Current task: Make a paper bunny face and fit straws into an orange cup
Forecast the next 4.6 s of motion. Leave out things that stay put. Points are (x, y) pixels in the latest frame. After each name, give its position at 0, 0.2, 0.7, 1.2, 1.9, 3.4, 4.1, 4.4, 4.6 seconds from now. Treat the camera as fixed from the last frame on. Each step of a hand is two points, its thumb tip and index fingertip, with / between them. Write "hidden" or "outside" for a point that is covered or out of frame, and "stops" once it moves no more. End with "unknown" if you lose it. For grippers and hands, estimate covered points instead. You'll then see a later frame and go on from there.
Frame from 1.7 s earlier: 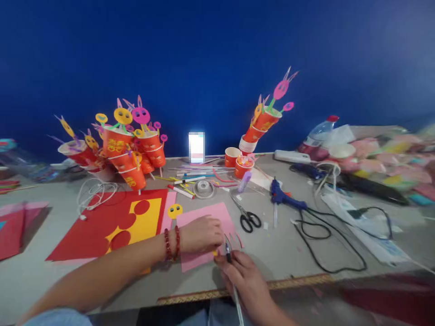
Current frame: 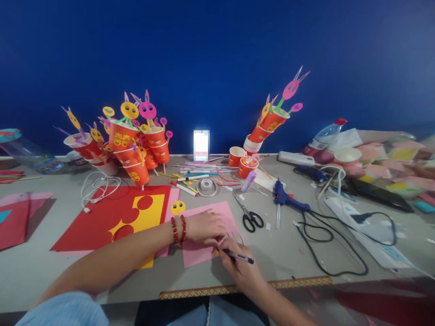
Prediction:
black and clear pen: (237, 256) (237, 256) (236, 256) (237, 257) (248, 261) (237, 277) (229, 231) stops
left hand: (219, 245)/(217, 241) (218, 245)/(218, 240) (220, 247)/(217, 241) (220, 248)/(217, 241) (221, 247)/(217, 241) (220, 290)/(221, 265) (228, 308)/(217, 271) (227, 301)/(218, 270) (227, 301)/(219, 270)
right hand: (223, 252)/(219, 256) (223, 251)/(220, 256) (225, 253)/(222, 259) (226, 255)/(223, 261) (232, 254)/(225, 254) (229, 262)/(220, 254) (219, 239)/(219, 241) (222, 239)/(222, 244) (222, 240)/(221, 245)

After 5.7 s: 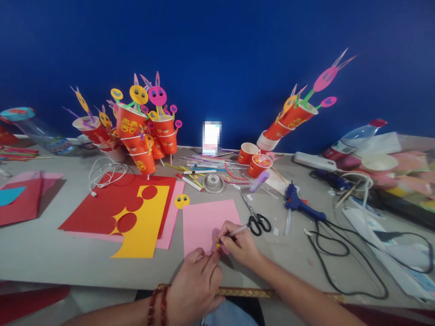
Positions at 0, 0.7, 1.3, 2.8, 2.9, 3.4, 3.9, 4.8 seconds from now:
black and clear pen: (233, 233) (233, 232) (233, 231) (234, 230) (234, 231) (234, 233) (235, 233) (239, 226)
small yellow paper ear cutout: (218, 245) (218, 244) (217, 244) (218, 243) (218, 243) (218, 244) (218, 245) (214, 268)
left hand: (225, 302)/(219, 269) (226, 301)/(218, 271) (227, 302)/(218, 270) (227, 302)/(218, 270) (226, 302)/(218, 270) (227, 301)/(218, 270) (227, 302)/(218, 269) (217, 295)/(218, 288)
right hand: (224, 238)/(223, 243) (224, 235)/(223, 240) (224, 233)/(224, 239) (224, 233)/(224, 239) (223, 232)/(224, 238) (224, 236)/(222, 241) (223, 236)/(224, 242) (226, 221)/(220, 221)

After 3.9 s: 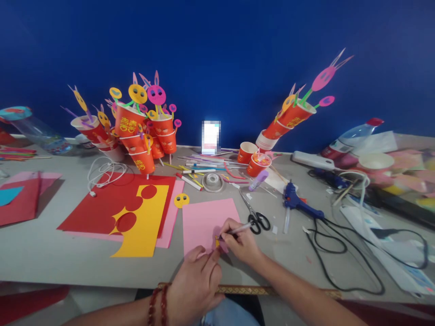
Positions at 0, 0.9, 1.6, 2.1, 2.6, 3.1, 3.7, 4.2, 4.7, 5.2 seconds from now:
black and clear pen: (235, 231) (252, 226) (255, 230) (258, 230) (254, 226) (250, 220) (281, 215) (261, 208) (279, 212) (292, 206)
small yellow paper ear cutout: (217, 244) (214, 267) (205, 273) (202, 277) (201, 273) (200, 271) (205, 222) (208, 191) stops
left hand: (227, 299)/(217, 268) (217, 293)/(218, 286) (199, 276)/(207, 271) (199, 270)/(201, 268) (197, 266)/(201, 265) (200, 271)/(199, 270) (211, 191)/(211, 195) (206, 206)/(208, 211) (198, 227)/(203, 231) (193, 243)/(200, 243)
right hand: (223, 234)/(223, 241) (226, 220)/(220, 219) (225, 221)/(219, 222) (226, 220)/(220, 222) (225, 222)/(218, 223) (223, 223)/(217, 223) (248, 213)/(243, 211) (248, 206)/(236, 197) (279, 217)/(258, 206) (236, 221)/(224, 205)

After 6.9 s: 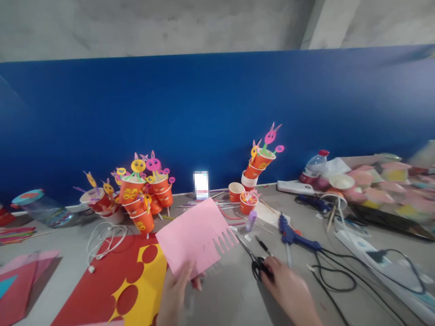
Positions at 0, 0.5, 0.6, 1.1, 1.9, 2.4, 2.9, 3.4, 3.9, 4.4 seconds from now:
black-handled scissors: (255, 260) (255, 274) (241, 285) (230, 295) (233, 289) (233, 292) stops
left hand: (193, 258)/(196, 277) (192, 258)/(196, 281) (190, 258)/(195, 280) (189, 265)/(197, 287) (197, 267)/(203, 297) (198, 270)/(205, 297) (197, 269)/(205, 298) (198, 269)/(206, 297) (198, 271)/(204, 301) (196, 271)/(203, 301)
right hand: (265, 271)/(263, 272) (256, 287)/(255, 291) (242, 302)/(245, 309) (234, 313)/(235, 314) (232, 302)/(236, 305) (231, 304)/(236, 305) (233, 304)/(237, 306) (232, 303)/(238, 305) (234, 304)/(241, 310) (235, 306)/(243, 311)

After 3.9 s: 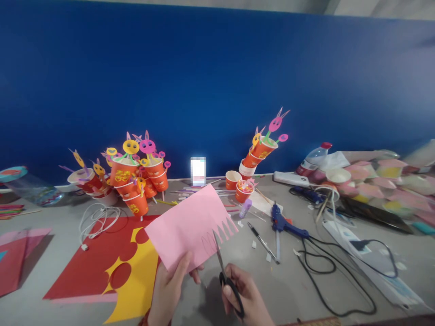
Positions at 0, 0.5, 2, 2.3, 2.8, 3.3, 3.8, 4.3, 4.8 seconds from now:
pink paper sheet with jagged edge: (190, 229) (190, 230) (193, 230) (193, 230) (194, 232) (195, 234) (195, 234) (196, 235) (199, 237)
black-handled scissors: (224, 273) (225, 275) (227, 279) (227, 279) (227, 280) (228, 282) (228, 284) stops
left hand: (191, 254)/(195, 280) (189, 254)/(195, 280) (188, 251)/(193, 272) (188, 250)/(194, 267) (186, 252)/(191, 270) (187, 254)/(191, 272) (188, 255)/(190, 275) (187, 256)/(191, 274) (188, 255)/(188, 270)
right hand: (224, 285)/(230, 288) (225, 287)/(232, 290) (228, 291)/(235, 295) (227, 292)/(237, 296) (225, 295)/(238, 297) (222, 297)/(238, 298) (227, 299)/(237, 300) (222, 300)/(240, 299) (226, 302)/(242, 300)

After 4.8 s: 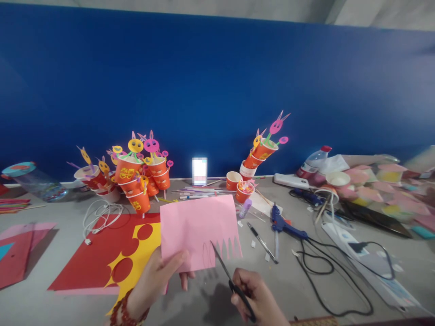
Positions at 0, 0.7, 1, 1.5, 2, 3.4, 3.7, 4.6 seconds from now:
pink paper sheet with jagged edge: (200, 233) (199, 233) (193, 225) (195, 226) (198, 227) stops
left hand: (189, 250)/(189, 265) (190, 250)/(191, 269) (188, 247)/(192, 268) (189, 248)/(194, 271) (191, 249)/(195, 276) (193, 248)/(197, 271) (194, 250)/(198, 271) (195, 253)/(201, 277)
right hand: (225, 296)/(241, 296) (222, 293)/(240, 294) (234, 302)/(236, 299) (228, 299)/(231, 295) (231, 302)/(233, 298) (228, 297)/(235, 297) (232, 302)/(233, 296) (232, 301)/(233, 297)

